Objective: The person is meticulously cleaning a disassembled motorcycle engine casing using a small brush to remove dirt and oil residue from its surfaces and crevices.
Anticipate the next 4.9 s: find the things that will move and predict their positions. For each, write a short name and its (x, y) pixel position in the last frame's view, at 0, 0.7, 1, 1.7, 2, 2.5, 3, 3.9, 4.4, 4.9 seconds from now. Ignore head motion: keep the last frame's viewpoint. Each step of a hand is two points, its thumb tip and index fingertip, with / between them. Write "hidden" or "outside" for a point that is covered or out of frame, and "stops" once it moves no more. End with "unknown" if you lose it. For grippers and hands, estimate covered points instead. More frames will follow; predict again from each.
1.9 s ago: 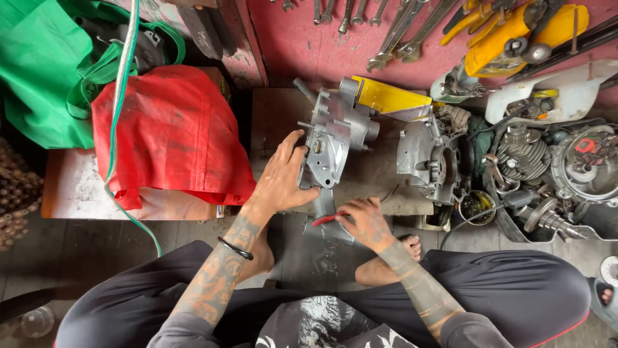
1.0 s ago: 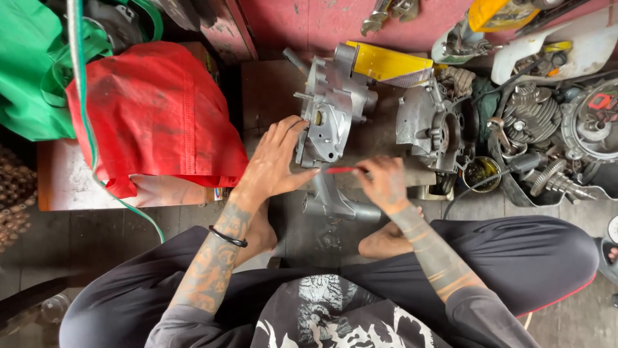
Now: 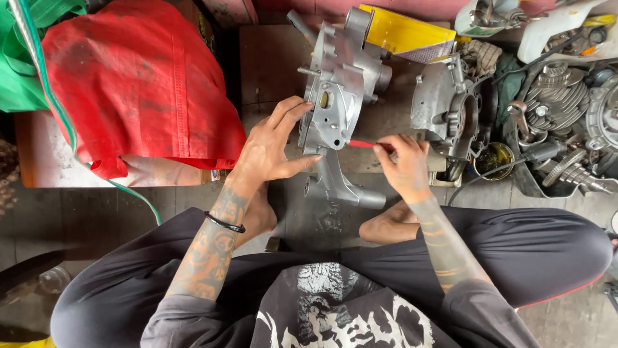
small red brush: (368, 145) (371, 128) (363, 128) (389, 102) (351, 109) (342, 104) (370, 95) (333, 130) (341, 138) (353, 130)
right hand: (374, 148)/(378, 145) (389, 131)/(389, 128) (381, 130)/(380, 128) (413, 105)/(408, 101) (369, 102)/(374, 104) (347, 96)/(355, 79) (373, 93)/(393, 77) (352, 148)/(342, 135) (359, 156)/(352, 146) (367, 152)/(359, 132)

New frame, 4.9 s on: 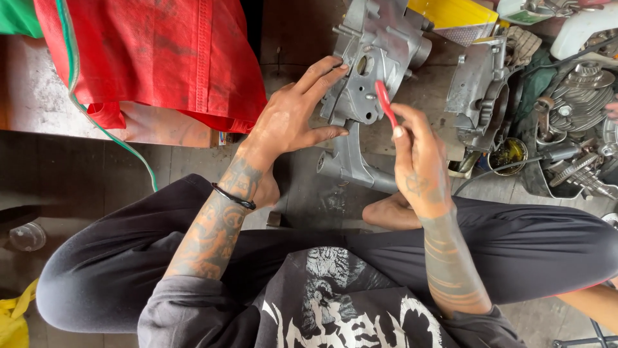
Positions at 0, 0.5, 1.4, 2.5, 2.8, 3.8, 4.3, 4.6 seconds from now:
small red brush: (387, 105) (383, 109) (380, 108) (359, 119) (383, 112) (425, 89) (400, 95) (396, 85)
right hand: (398, 132)/(393, 108) (389, 137)/(387, 111) (388, 137)/(385, 110) (378, 140)/(367, 119) (398, 122)/(391, 109) (432, 108)/(434, 89) (406, 111)/(406, 92) (403, 102)/(403, 84)

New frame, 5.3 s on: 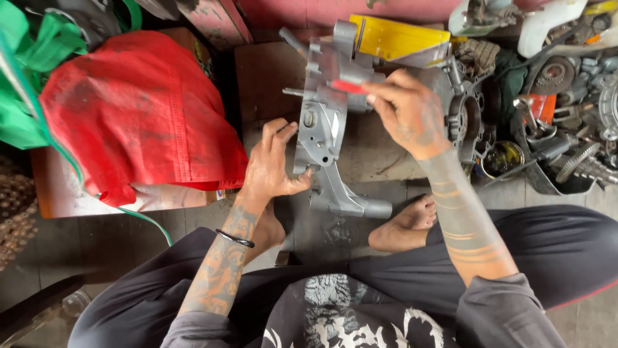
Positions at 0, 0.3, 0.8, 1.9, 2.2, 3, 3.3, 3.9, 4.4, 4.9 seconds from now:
small red brush: (352, 88) (318, 72) (332, 54) (349, 48) (358, 63) (356, 46) (358, 43) (362, 50) (364, 60) (361, 69)
right hand: (370, 100)/(359, 92) (336, 75)/(328, 68) (346, 60)/(338, 50) (363, 57)/(358, 51) (371, 77)/(369, 74) (361, 52)/(362, 55) (364, 41)/(366, 41) (375, 64)/(372, 62) (375, 71)/(373, 73) (373, 79)/(371, 80)

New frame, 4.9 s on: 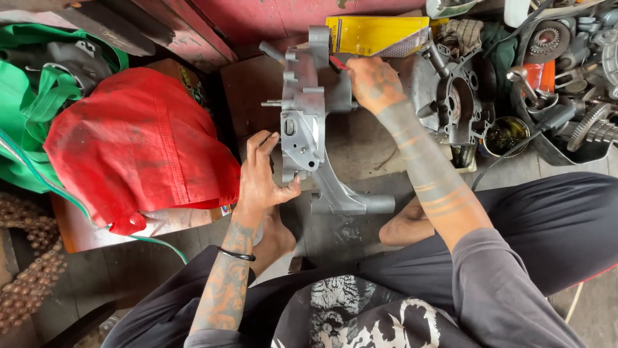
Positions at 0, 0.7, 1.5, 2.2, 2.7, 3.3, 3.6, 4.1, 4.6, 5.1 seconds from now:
small red brush: (339, 64) (337, 47) (337, 60) (327, 120) (324, 117) (322, 120) (341, 103) (329, 93) (319, 161) (355, 131)
right hand: (352, 72)/(351, 73) (343, 43)/(337, 42) (346, 67)/(345, 66) (332, 132)/(330, 123) (328, 132)/(325, 119) (333, 148)/(326, 119) (343, 124)/(342, 104) (336, 118)/(333, 98) (333, 177)/(319, 163) (362, 147)/(361, 143)

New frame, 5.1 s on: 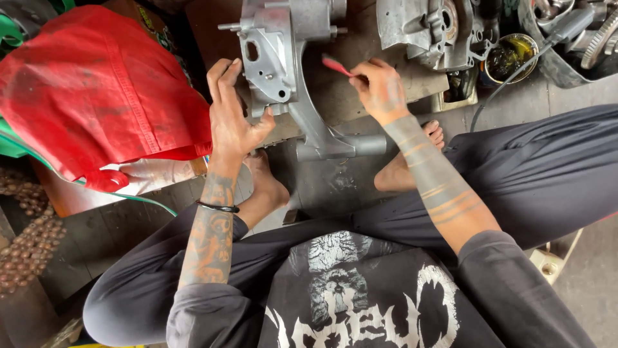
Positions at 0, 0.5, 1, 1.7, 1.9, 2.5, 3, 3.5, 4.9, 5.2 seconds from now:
small red brush: (340, 68) (319, 91) (318, 97) (318, 70) (335, 68) (318, 55) (327, 36) (324, 28) (324, 138) (318, 144)
right hand: (350, 86)/(348, 81) (333, 98)/(334, 96) (325, 88)/(323, 95) (319, 61)/(320, 56) (332, 61)/(330, 54) (334, 84)/(321, 57) (339, 70)/(326, 36) (332, 68)/(320, 48) (338, 129)/(323, 134) (331, 135)/(324, 132)

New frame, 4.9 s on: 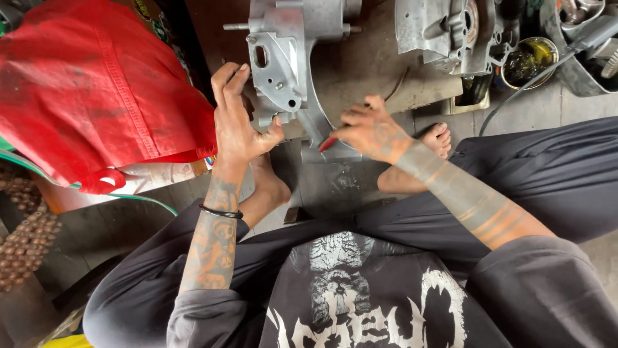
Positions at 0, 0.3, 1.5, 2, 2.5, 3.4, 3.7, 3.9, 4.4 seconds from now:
small red brush: (329, 143) (323, 149) (313, 133) (337, 122) (340, 125) (343, 125) (351, 128) (354, 133) (362, 133)
right hand: (345, 134)/(329, 139) (337, 140)/(330, 137) (329, 134)/(319, 130) (355, 130)/(352, 129) (355, 135)/(352, 130) (361, 126)/(353, 124) (370, 127)/(363, 128) (368, 130)/(362, 131) (373, 127)/(368, 128)

